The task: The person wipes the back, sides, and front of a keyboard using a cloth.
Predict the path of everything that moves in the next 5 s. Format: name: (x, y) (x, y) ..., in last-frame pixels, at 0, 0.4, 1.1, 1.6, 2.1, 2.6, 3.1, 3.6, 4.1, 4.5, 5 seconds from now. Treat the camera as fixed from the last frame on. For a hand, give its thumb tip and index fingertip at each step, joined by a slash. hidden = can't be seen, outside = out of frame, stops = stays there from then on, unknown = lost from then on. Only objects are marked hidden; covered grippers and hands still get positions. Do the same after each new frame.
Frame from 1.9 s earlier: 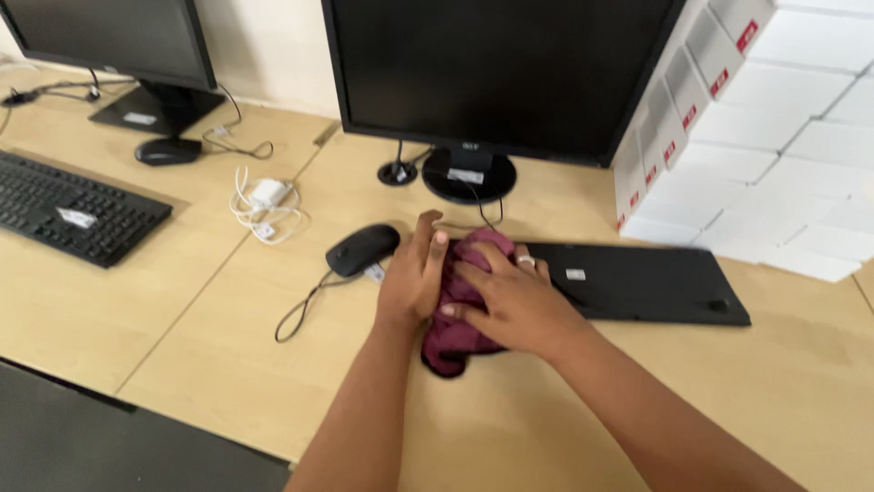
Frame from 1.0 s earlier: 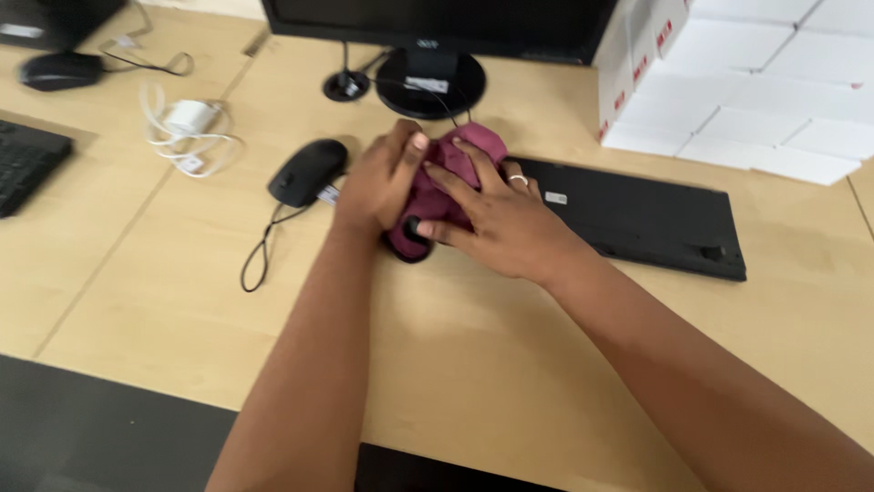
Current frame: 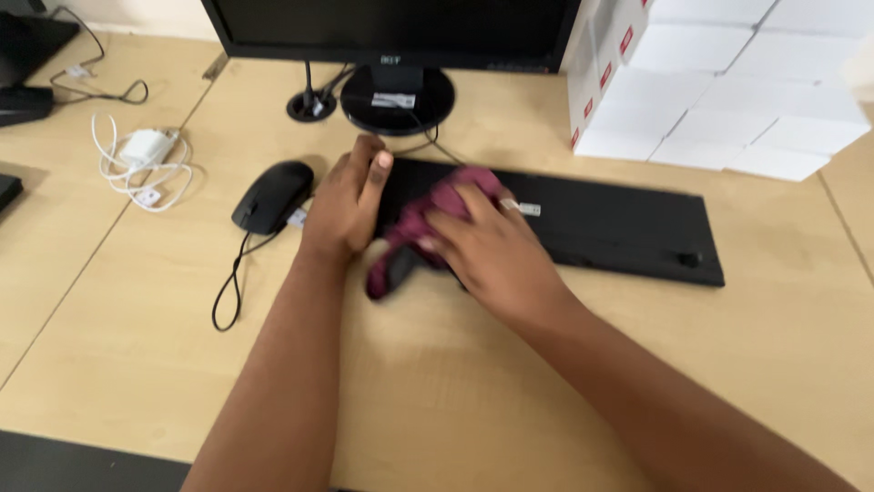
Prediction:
black keyboard: (546, 223) (552, 219) (546, 202) (556, 201) (545, 205) (560, 215) stops
maroon cloth: (434, 221) (664, 195) (578, 179) (668, 186) (568, 175) (699, 213) (677, 176) (685, 206) (699, 224) (686, 188) (664, 232)
left hand: (382, 153)/(380, 148) (402, 159)/(382, 146) (455, 263)/(403, 152) (457, 259)/(402, 153) (454, 262)/(403, 163) (453, 266)/(410, 162) (454, 269)/(409, 169) (452, 269)/(418, 165) (451, 268)/(415, 164) (456, 266)/(416, 165) (459, 265)/(416, 167)
right hand: (427, 245)/(427, 218) (665, 185)/(676, 170) (565, 190)/(582, 154) (640, 192)/(659, 168) (542, 194)/(560, 165) (685, 226)/(709, 203) (656, 186)/(682, 171) (665, 212)/(688, 187) (685, 233)/(704, 209) (665, 198)/(688, 176) (635, 251)/(654, 220)

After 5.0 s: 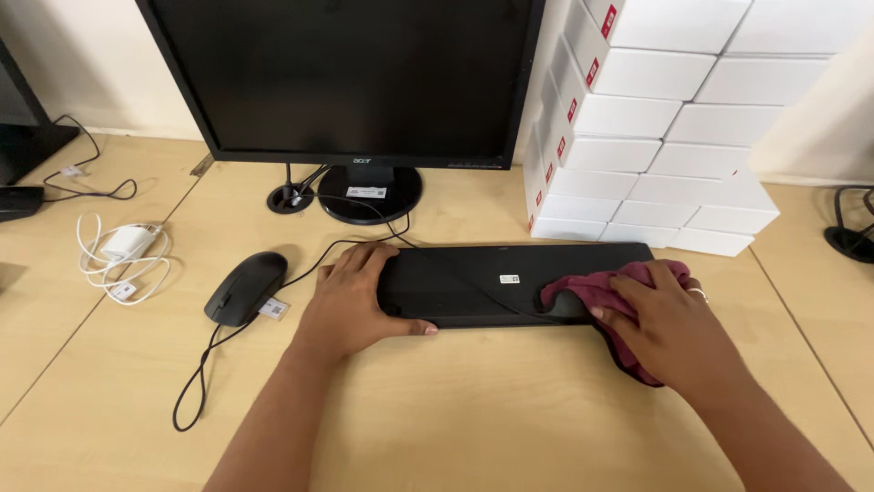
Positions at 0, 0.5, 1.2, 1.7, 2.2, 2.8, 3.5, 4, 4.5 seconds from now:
maroon cloth: (617, 301) (534, 257) (474, 253) (570, 284) (544, 261) (599, 273) (485, 260) (697, 282) (706, 298)
right hand: (594, 319)/(608, 289) (521, 269)/(528, 246) (464, 266)/(467, 239) (559, 299)/(553, 264) (533, 277)/(534, 251) (584, 287)/(588, 255) (483, 280)/(487, 253) (682, 274)/(685, 266) (663, 306)/(692, 276)

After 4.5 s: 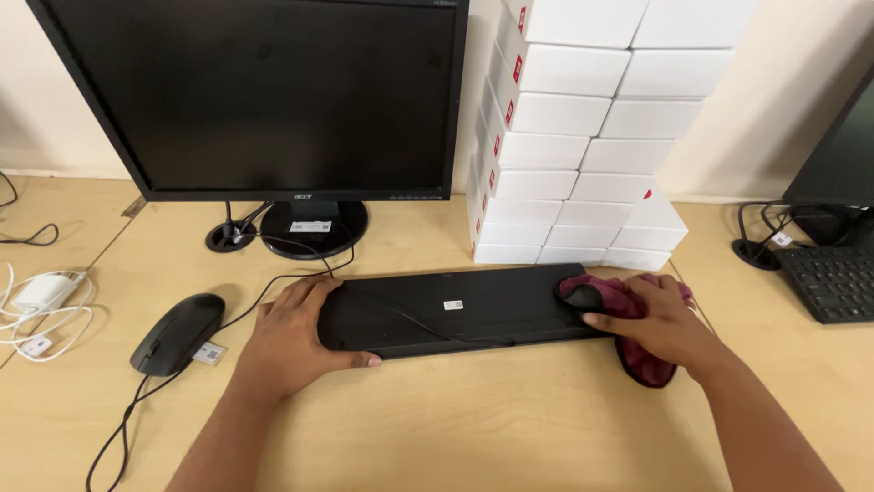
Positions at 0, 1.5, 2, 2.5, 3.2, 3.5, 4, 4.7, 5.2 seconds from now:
black keyboard: (470, 310) (468, 312) (461, 311) (478, 308) (472, 332) (481, 338) (458, 310) (451, 293) (453, 284)
maroon cloth: (628, 312) (616, 303) (447, 281) (609, 293) (606, 317) (645, 318) (640, 282) (592, 233) (597, 233)
left hand: (379, 372)/(335, 279) (377, 373)/(332, 284) (375, 372)/(331, 283) (376, 371)/(326, 287) (356, 405)/(324, 321) (334, 388)/(315, 315) (329, 318)/(283, 315) (331, 286)/(288, 287) (341, 280)/(303, 280)
right hand: (591, 323)/(616, 292) (586, 302)/(593, 281) (427, 306)/(433, 284) (583, 299)/(586, 273) (585, 374)/(584, 298) (628, 352)/(623, 298) (616, 290)/(632, 272) (551, 243)/(575, 245) (559, 231)/(581, 224)

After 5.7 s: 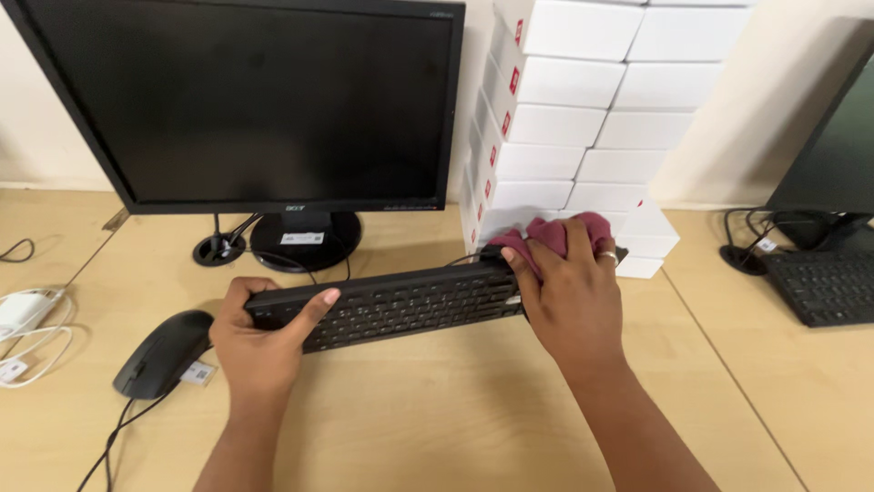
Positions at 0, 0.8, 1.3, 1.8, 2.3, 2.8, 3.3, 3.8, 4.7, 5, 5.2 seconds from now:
black keyboard: (437, 297) (455, 299) (454, 304) (453, 301) (451, 301) (453, 299) (464, 299) (451, 300) (457, 297) stops
maroon cloth: (549, 242) (587, 247) (613, 251) (605, 259) (574, 261) (580, 261) (620, 262) (582, 257) (607, 253) (568, 260) (604, 255)
left hand: (328, 291)/(289, 300) (336, 294)/(295, 307) (303, 292)/(291, 313) (307, 290)/(298, 313) (309, 290)/(298, 313) (311, 291)/(298, 315) (316, 289)/(300, 313) (314, 284)/(299, 310) (310, 287)/(301, 311) stops
right hand: (507, 256)/(527, 243) (542, 262)/(563, 246) (569, 262)/(593, 245) (567, 268)/(591, 246) (532, 284)/(552, 255) (542, 281)/(565, 254) (579, 268)/(603, 250) (551, 274)/(572, 250) (572, 265)/(592, 242) (543, 289)/(552, 251) (575, 272)/(593, 245)

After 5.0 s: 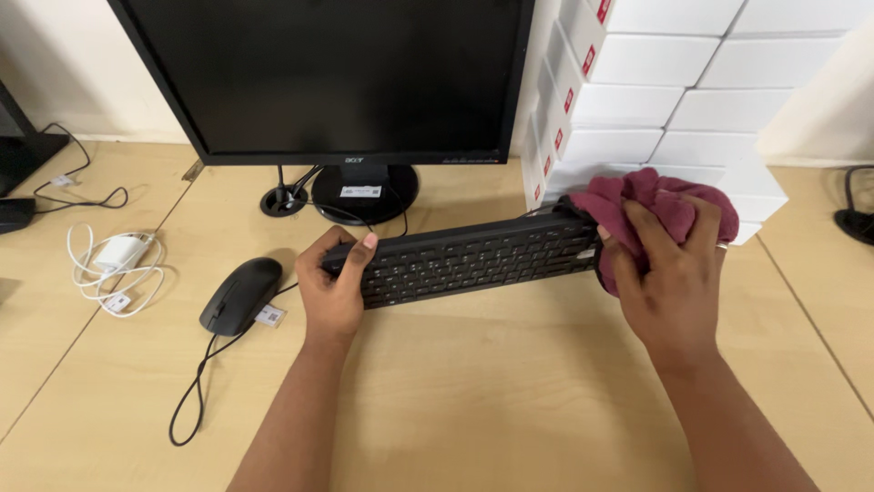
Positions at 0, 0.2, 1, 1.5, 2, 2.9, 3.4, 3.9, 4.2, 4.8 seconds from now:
maroon cloth: (649, 216) (693, 211) (696, 211) (693, 211) (650, 220) (673, 217) (685, 217) (688, 219) (633, 224) (644, 222)
left hand: (370, 239)/(360, 266) (369, 237)/(361, 264) (371, 238)/(357, 268) (365, 240)/(352, 272) (355, 232)/(348, 266) (353, 245)/(346, 273) stops
right hand: (616, 248)/(630, 206) (655, 230)/(679, 200) (652, 222)/(684, 196) (654, 226)/(683, 198) (616, 233)/(643, 210) (633, 228)/(663, 203) (639, 226)/(667, 204) (645, 225)/(671, 207) (599, 245)/(615, 214) (605, 241)/(620, 211)

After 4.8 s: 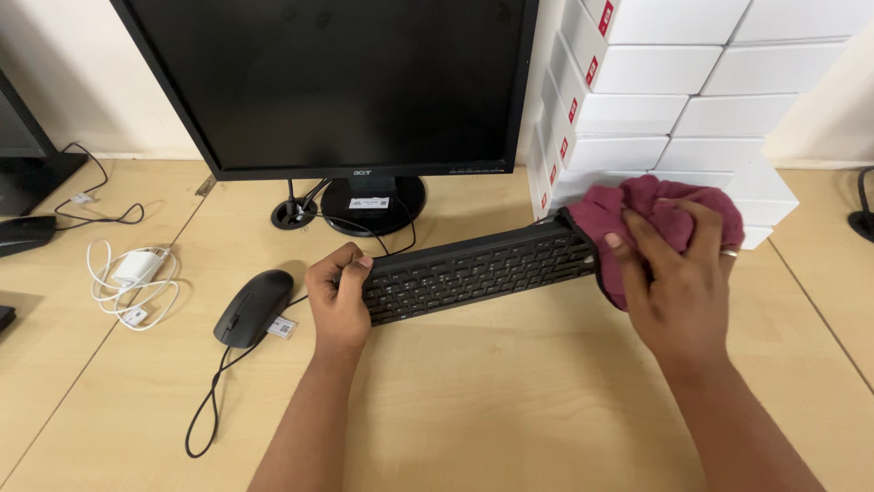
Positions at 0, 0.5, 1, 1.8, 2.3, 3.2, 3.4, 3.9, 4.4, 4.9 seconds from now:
black keyboard: (530, 260) (529, 260) (528, 259) (523, 263) (543, 309) (545, 282) (547, 281) (532, 290) (542, 296) (543, 296)
maroon cloth: (651, 227) (651, 227) (670, 224) (736, 237) (596, 254) (481, 308) (448, 266) (405, 239) (396, 241) (412, 272)
left hand: (363, 261)/(351, 287) (364, 263)/(353, 286) (364, 261)/(351, 286) (366, 251)/(371, 274) (403, 274)/(382, 290) (477, 356)/(466, 270) (443, 294)/(416, 247) (444, 248)/(415, 206) (420, 261)/(395, 220) (453, 285)/(450, 244)
right hand: (612, 246)/(627, 216) (615, 247)/(628, 214) (627, 237)/(651, 209) (747, 228)/(762, 221) (627, 254)/(612, 227) (652, 243)/(674, 242) (647, 234)/(676, 245) (609, 227)/(626, 232) (599, 239)/(611, 243) (598, 241)/(605, 239)

